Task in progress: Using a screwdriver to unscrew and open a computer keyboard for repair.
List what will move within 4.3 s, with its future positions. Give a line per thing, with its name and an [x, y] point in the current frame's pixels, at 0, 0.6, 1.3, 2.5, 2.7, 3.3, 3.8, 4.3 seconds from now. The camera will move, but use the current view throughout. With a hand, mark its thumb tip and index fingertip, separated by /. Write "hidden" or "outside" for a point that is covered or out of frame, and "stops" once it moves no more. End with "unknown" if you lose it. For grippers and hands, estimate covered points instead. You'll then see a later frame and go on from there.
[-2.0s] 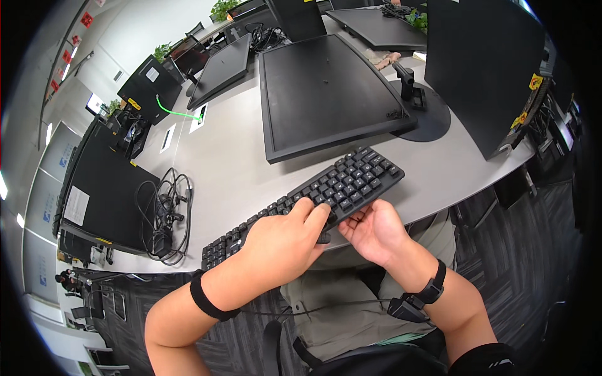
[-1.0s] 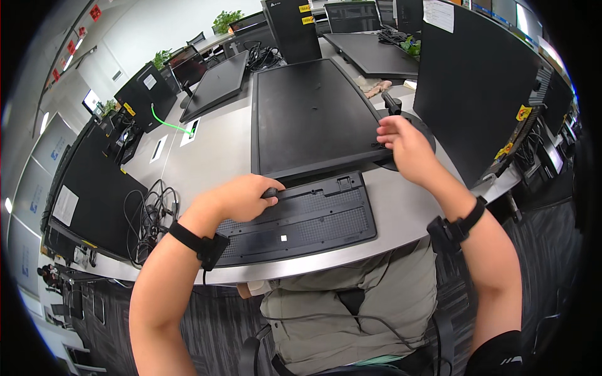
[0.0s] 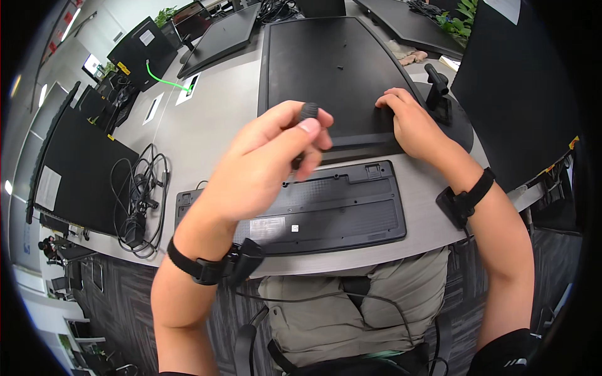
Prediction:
black-handled screwdriver: [301, 149] [325, 149] [336, 167] [353, 204] [353, 194] [354, 175] stops
left hand: [311, 124]/[328, 124] [323, 126]/[327, 122] [341, 157]/[341, 144] [357, 219]/[363, 193] [359, 215]/[361, 179] [363, 189]/[364, 168] stops
right hand: [400, 116]/[381, 106] [348, 155]/[344, 153] [344, 198]/[347, 204] [359, 212]/[346, 206] [357, 211]/[348, 200] [356, 202]/[354, 188] [356, 201]/[356, 198] [351, 203]/[345, 178]

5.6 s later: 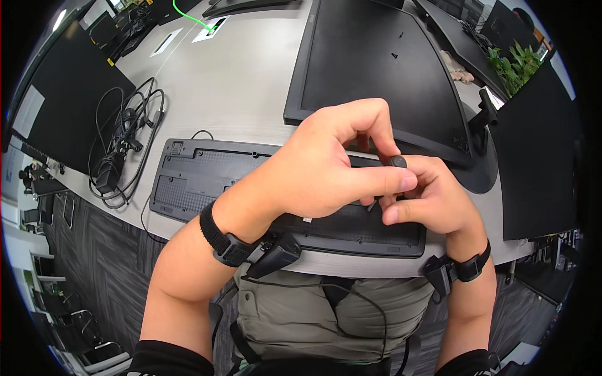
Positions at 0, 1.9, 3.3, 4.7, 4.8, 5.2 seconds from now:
black-handled screwdriver: [389, 179] hidden [419, 197] [392, 192] [394, 184] [394, 177]
left hand: [395, 192]/[380, 160] [425, 200]/[434, 176] [408, 224]/[430, 184] [412, 221]/[405, 176] [408, 218]/[419, 171] [403, 211]/[422, 159]
right hand: [380, 211]/[376, 199] [384, 204]/[382, 187] [382, 221]/[385, 194] [375, 216]/[371, 189] stops

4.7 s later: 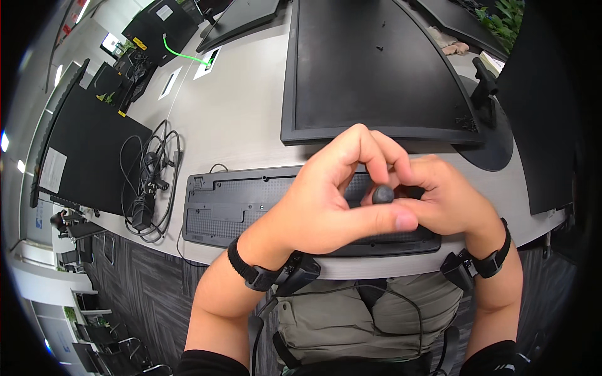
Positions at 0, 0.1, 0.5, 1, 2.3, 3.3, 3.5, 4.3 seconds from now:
black-handled screwdriver: [381, 196] [382, 188] [382, 181] [375, 183] [338, 158] [362, 146] [372, 162] [375, 171]
left hand: [406, 222]/[392, 178] [400, 219]/[407, 170] [396, 213]/[409, 157] [391, 195]/[409, 156] [328, 113]/[344, 100] [347, 122]/[362, 97] [369, 136]/[378, 115] [380, 143]/[388, 126]
right hand: [380, 218]/[374, 192] [381, 216]/[373, 191] [378, 207]/[371, 189] [385, 211]/[380, 198] [457, 109]/[457, 107] [429, 199]/[429, 174] [406, 205]/[409, 187] [398, 181]/[386, 181]

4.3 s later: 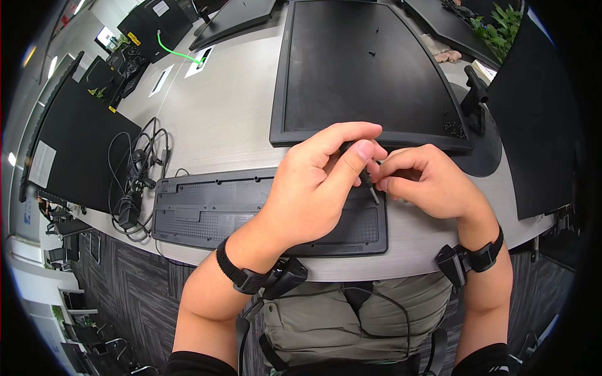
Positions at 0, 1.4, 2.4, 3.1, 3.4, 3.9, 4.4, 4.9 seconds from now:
black-handled screwdriver: [363, 174] [387, 184] [387, 175] [389, 167] [385, 172] [391, 172] [397, 178] [397, 178]
left hand: [368, 147]/[377, 131] [387, 171]/[409, 137] [387, 175]/[405, 158] [389, 181]/[397, 158] [387, 184]/[391, 159] [391, 179]/[406, 157] [395, 188]/[402, 173] [405, 196]/[400, 162]
right hand: [385, 185]/[373, 185] [380, 204]/[375, 183] [380, 201]/[381, 180] [380, 199]/[386, 186] [384, 201]/[387, 190] [383, 201]/[385, 191] [383, 204]/[381, 188] [392, 201]/[384, 184]

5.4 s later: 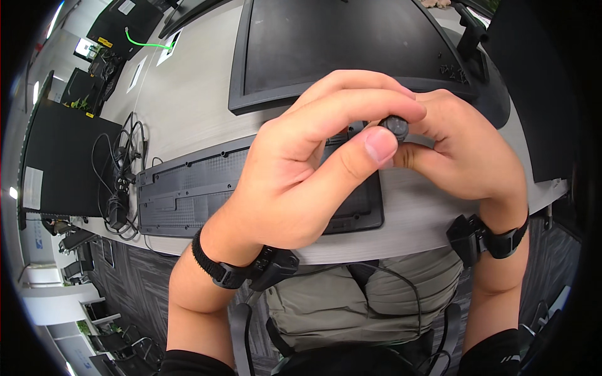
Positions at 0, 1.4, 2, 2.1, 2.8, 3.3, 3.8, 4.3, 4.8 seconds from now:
black-handled screwdriver: [392, 131] [376, 123] [354, 108] [371, 116] [376, 115] [380, 115] [374, 96] stops
left hand: [385, 150]/[406, 109] [375, 134]/[377, 84] [382, 127]/[359, 96] [391, 134]/[367, 98] [383, 115]/[388, 69] [397, 129]/[395, 89] [378, 102]/[395, 70] [388, 107]/[398, 76] [390, 107]/[400, 75]
right hand: [388, 162]/[376, 141] [365, 175]/[371, 145] [361, 153]/[377, 119] [362, 152]/[375, 115] [363, 152]/[355, 91] [366, 165]/[361, 134] [363, 159]/[353, 112] stops

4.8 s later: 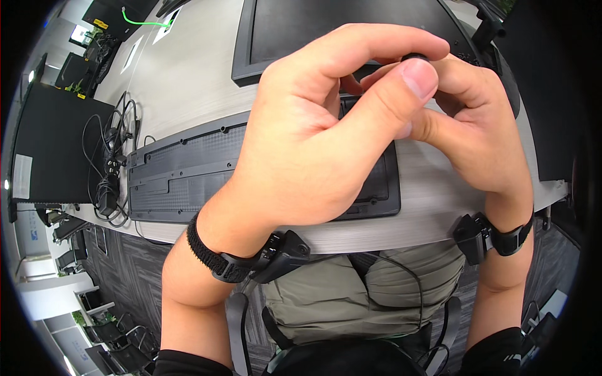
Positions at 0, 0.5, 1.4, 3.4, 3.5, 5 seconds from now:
black-handled screwdriver: [412, 66] [411, 65] [416, 85] [327, 64] [328, 65] [317, 75]
left hand: [430, 78]/[436, 49] [416, 75]/[432, 49] [414, 100]/[434, 73] [338, 42]/[306, 37] [341, 45]/[307, 42] [320, 43]/[302, 42]

